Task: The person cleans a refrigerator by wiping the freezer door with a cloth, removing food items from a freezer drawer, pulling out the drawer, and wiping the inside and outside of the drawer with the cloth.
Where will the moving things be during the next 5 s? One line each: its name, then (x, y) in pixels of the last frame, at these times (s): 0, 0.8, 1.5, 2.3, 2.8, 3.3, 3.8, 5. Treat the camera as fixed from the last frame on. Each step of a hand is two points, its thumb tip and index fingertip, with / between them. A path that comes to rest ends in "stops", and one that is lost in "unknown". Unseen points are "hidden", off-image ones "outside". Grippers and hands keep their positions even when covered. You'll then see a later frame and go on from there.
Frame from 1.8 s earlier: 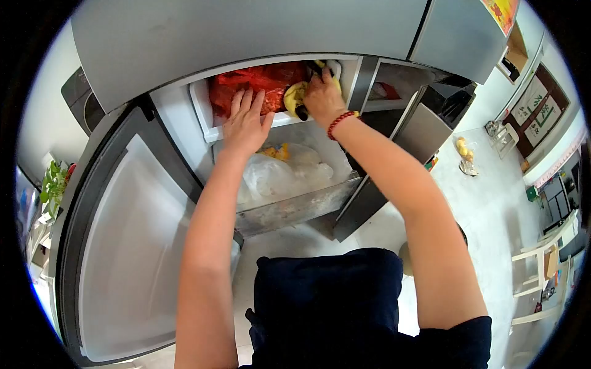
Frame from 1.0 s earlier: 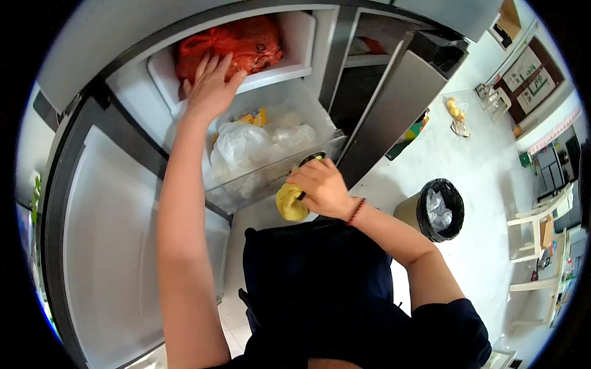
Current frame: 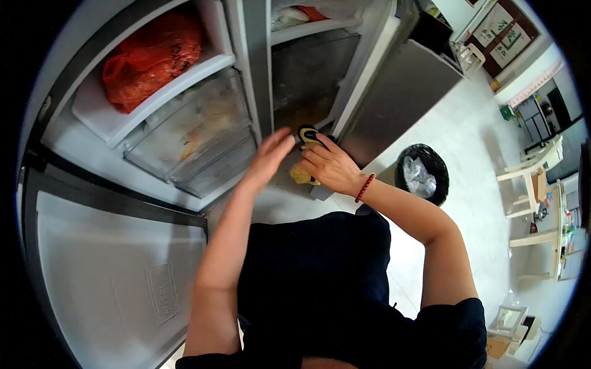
yellow and dark grey cloth: (306, 159) (371, 169) (406, 167) (433, 152) (445, 145) (438, 94) (477, 54) (528, 104)
grey freezer door with white lining: (392, 101) (419, 122) (424, 130) (434, 106) (438, 94) (450, 92) (451, 92) (439, 82)
left hand: (290, 137)/(287, 130) (367, 173)/(364, 161) (402, 174)/(403, 159) unknown
right hand: (312, 168)/(307, 162) (485, 98)/(512, 81) (503, 109)/(526, 104) unknown

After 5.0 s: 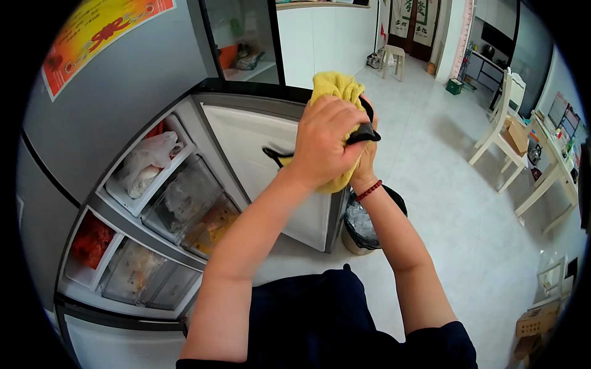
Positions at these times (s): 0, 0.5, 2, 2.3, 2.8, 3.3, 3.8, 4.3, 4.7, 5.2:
yellow and dark grey cloth: (337, 125) (326, 144) (226, 107) (274, 115) (316, 185) (309, 184) (303, 200) (264, 209) (265, 182) (279, 235)
grey freezer door with white lining: (272, 161) (268, 166) (267, 176) (273, 181) (271, 166) (268, 163) (270, 157) (269, 181) (275, 174) (273, 177)
left hand: (357, 136)/(362, 120) (339, 135)/(345, 123) (228, 78)/(209, 76) (279, 87)/(278, 80) (324, 192)/(333, 170) (326, 199)/(332, 172) (323, 204)/(315, 185) (285, 211)/(279, 204) (277, 178)/(273, 171) (287, 218)/(279, 210)
right hand: (351, 126)/(359, 96) (335, 132)/(359, 100) (343, 149)/(355, 109) (342, 151)/(351, 114) (355, 138)/(359, 104) (355, 141)/(359, 105) (353, 137)/(358, 103) (335, 159)/(337, 120) (338, 148)/(344, 124) (345, 152)/(345, 128)

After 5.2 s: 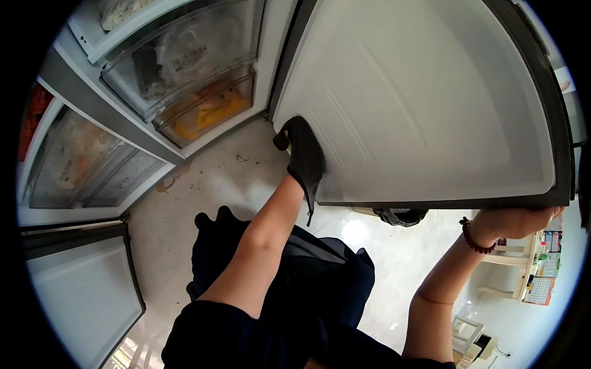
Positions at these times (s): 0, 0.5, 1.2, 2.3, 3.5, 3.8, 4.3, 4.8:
yellow and dark grey cloth: (303, 157) (325, 197) (397, 196) (215, 91) (169, 43) (194, 28) (189, 27) (155, 64)
grey freezer door with white lining: (416, 106) (421, 138) (411, 110) (411, 19) stops
white plastic freezer drawer: (125, 20) (125, 20) (125, 20) (125, 20) (125, 20) (125, 20) (125, 20) outside
left hand: (324, 141)/(318, 125) (338, 183)/(332, 166) (435, 177)/(427, 175) (161, 99)/(170, 57) (98, 97)/(101, 76) (102, 94)/(102, 76) (114, 63)/(113, 47) (124, 87)/(121, 72)
right hand: (554, 205)/(557, 174) (538, 167)/(551, 157) (551, 152)/(557, 130) (263, 52)/(247, 46) (207, 38)/(191, 11) (214, 27)/(199, 5) (209, 12)/outside (163, 13)/outside

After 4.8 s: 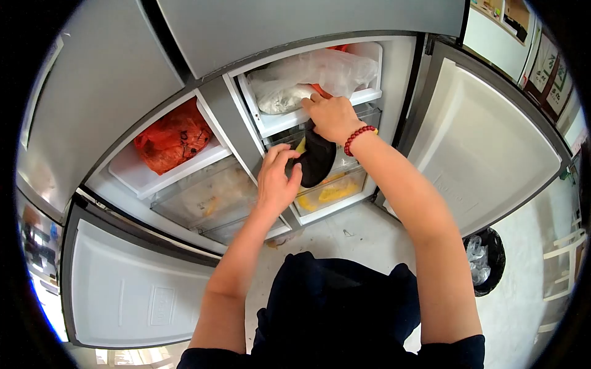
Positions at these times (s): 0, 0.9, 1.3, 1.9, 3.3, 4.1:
yellow and dark grey cloth: (315, 155) (258, 140) (299, 192) (252, 181) (329, 128) (383, 209)
white plastic freezer drawer: (314, 88) (324, 101) (326, 104) (322, 98) stops
translucent white plastic bag of food: (309, 79) (309, 79) (309, 79) (309, 79) (311, 91) (356, 180)
left hand: (296, 165)/(294, 155) (264, 152)/(282, 144) (262, 147)/(279, 143) (260, 151)/(273, 145) (266, 158)/(290, 159) (350, 149)/(331, 108)
right hand: (320, 119)/(311, 105) (272, 134)/(264, 107) (304, 200)/(298, 191) (272, 173)/(268, 159) (342, 72)/(332, 65) (387, 155)/(379, 144)

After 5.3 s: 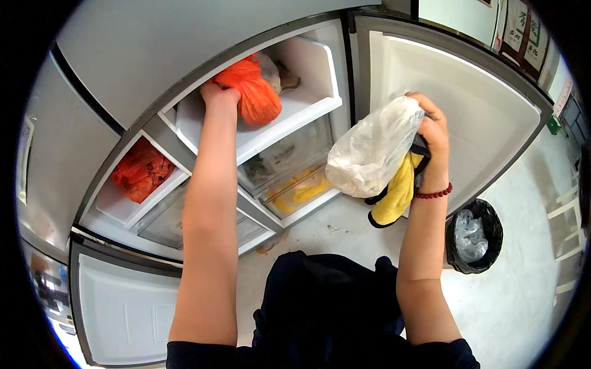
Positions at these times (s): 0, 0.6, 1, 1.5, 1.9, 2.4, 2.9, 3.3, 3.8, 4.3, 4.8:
yellow and dark grey cloth: (399, 184) (368, 178) (366, 181) (344, 213) (334, 227) (295, 262) (288, 187) (293, 181) (328, 239) (343, 244) (338, 244)
white plastic freezer drawer: (263, 101) (263, 101) (263, 101) (263, 101) (263, 101) (263, 101) (263, 101) (268, 114) (281, 144) (282, 154) (285, 150)
translucent white plastic bag of food: (371, 149) (337, 142) (332, 157) (329, 174) (328, 181) (297, 231) (280, 242) (280, 242) hidden hidden hidden
orange and clear plastic bag bunch: (254, 88) (241, 114) (252, 155) (302, 203) (289, 219) (264, 261) (249, 244) stops
left hand: (205, 63)/(218, 50) (201, 101)/(215, 85) (196, 120)/(213, 96) (271, 150)/(284, 128) (283, 210)/(289, 208) (255, 262)/(257, 255) (250, 205)/(256, 195) (205, 183)/(235, 174) (202, 177)/(241, 165) (220, 177)/(250, 167) (219, 180)/(243, 168)
right hand: (412, 120)/(399, 108) (377, 113)/(368, 104) (380, 114)/(368, 105) (393, 152)/(384, 134) (304, 208)/(315, 201) (282, 250)/(278, 248) (288, 132)/(278, 149) (297, 130)/(294, 134) (343, 182)/(336, 185) (362, 176)/(353, 178) (354, 178)/(342, 199)

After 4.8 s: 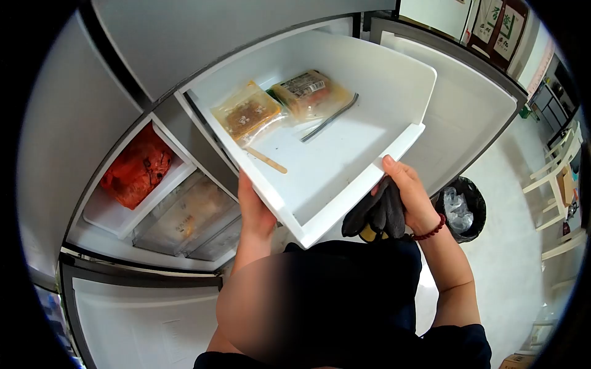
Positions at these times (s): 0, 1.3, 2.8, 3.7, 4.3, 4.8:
yellow and dark grey cloth: (377, 214) (390, 191) (393, 188) (392, 183) (391, 197) (399, 184)
white plastic freezer drawer: (314, 134) (342, 106) (344, 120) (348, 120) (346, 113) (346, 106)
clear frozen food packets: (282, 107) (282, 107) (321, 94) (307, 111) (355, 113) (309, 323)
left hand: (241, 169)/(264, 155) (228, 205)/(234, 208) (301, 52)/(304, 61) (291, 69)/(300, 79) (338, 72)/(340, 96) (214, 342)/(271, 293)
right hand: (388, 154)/(374, 174) (379, 146)/(369, 157) (377, 144)/(366, 163) (377, 143)/(366, 159) (380, 149)/(369, 165) (377, 142)/(372, 157)

